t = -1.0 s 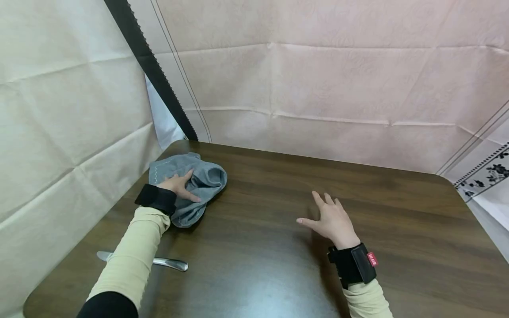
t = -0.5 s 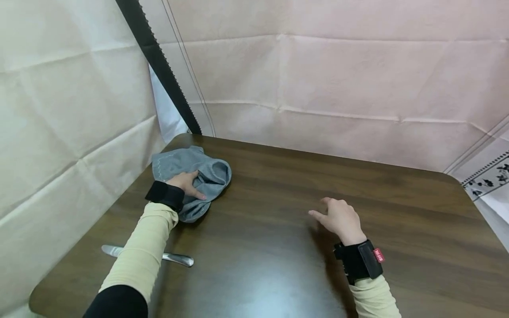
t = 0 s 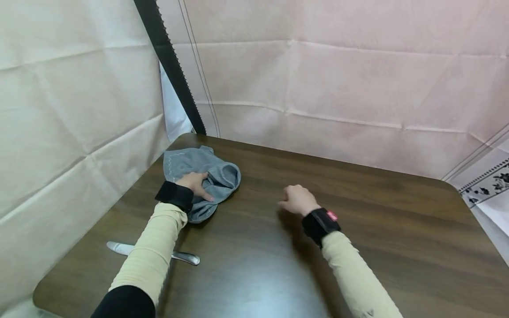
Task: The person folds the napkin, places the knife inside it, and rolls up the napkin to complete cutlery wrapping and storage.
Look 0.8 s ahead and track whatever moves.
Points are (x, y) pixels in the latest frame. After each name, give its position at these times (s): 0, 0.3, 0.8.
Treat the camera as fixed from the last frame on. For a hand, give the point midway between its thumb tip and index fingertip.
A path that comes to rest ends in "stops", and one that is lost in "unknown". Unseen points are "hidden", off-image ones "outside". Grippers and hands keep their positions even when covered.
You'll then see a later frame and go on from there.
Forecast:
right hand: (281, 203) (235, 184) (222, 199)

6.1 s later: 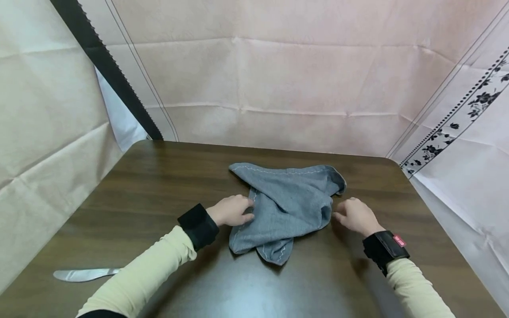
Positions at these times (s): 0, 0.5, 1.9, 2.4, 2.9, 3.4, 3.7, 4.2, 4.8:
gray cloth napkin with white stitching: (286, 205) (280, 203) (270, 202) (267, 202) (267, 204) (264, 204) (266, 216) stops
left hand: (253, 211) (254, 214) (212, 197) unknown

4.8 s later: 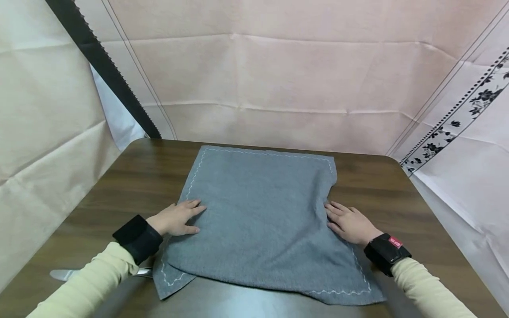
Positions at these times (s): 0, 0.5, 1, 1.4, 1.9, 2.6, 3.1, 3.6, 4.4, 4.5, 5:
gray cloth napkin with white stitching: (264, 217) (269, 219) (270, 213) (270, 215) (265, 220) (269, 221) (269, 221) (268, 222) (269, 220) (269, 220) (276, 223)
left hand: (201, 219) (203, 219) (194, 278) (179, 275) (163, 285) (197, 254) (159, 305) (180, 262) (215, 237) (215, 236) (219, 255)
right hand: (326, 217) (334, 214) (323, 211) (324, 211) (315, 221) (316, 261) (315, 259) (296, 247) (219, 242) (223, 238) (250, 214)

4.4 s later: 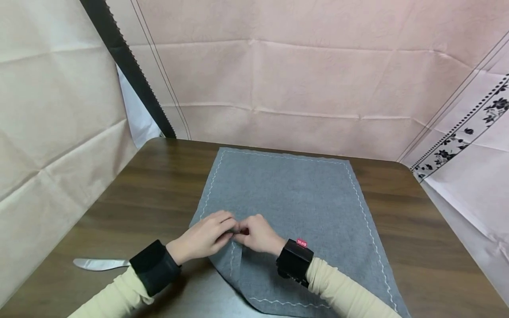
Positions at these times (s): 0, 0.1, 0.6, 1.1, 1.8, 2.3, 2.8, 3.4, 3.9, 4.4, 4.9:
gray cloth napkin with white stitching: (285, 219) (285, 219) (292, 222) (291, 223) (293, 222) (295, 222) (296, 221) (298, 220) (300, 218) (302, 215) (303, 212)
left hand: (232, 234) (233, 233) (235, 253) (239, 255) (242, 251) (246, 248) (249, 247) (254, 244) unknown
right hand: (236, 239) (240, 235) (266, 213) (282, 204) (287, 194) (289, 195) (292, 193) (294, 192) (297, 191) (303, 188) (307, 186)

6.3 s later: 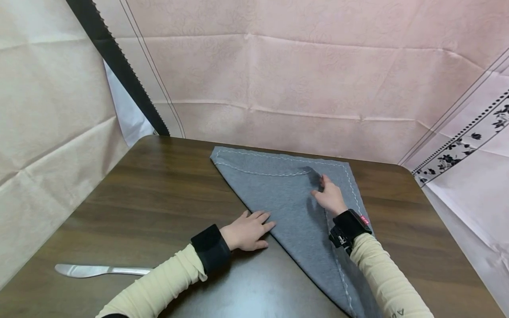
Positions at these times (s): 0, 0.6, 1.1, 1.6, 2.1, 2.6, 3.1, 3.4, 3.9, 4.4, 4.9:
gray cloth napkin with white stitching: (303, 211) (305, 208) (307, 206) (315, 204) (319, 201) (320, 198) (317, 200) (317, 201) (308, 199) (291, 201) (280, 207)
right hand: (317, 182) (324, 177) (328, 173) (338, 170) (345, 165) (346, 162) (322, 194) (317, 216) (315, 219) (310, 223) (304, 223)

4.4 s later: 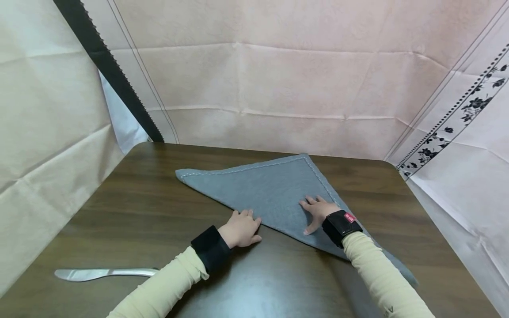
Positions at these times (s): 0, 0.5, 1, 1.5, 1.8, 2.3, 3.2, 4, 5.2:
gray cloth napkin with white stitching: (282, 198) (272, 204) (271, 205) (272, 206) (272, 206) (271, 216) (268, 220) stops
silver table knife: (110, 272) (110, 272) (110, 272) (110, 272) (110, 272) (110, 272) (110, 272) (127, 271) (182, 252)
left hand: (259, 230) (256, 250) (229, 237) (172, 214) (173, 219) (166, 232) (128, 259) (125, 271) (184, 254)
right hand: (301, 218) (295, 218) (316, 230) (364, 247) (363, 247) (367, 258) (369, 265) stops

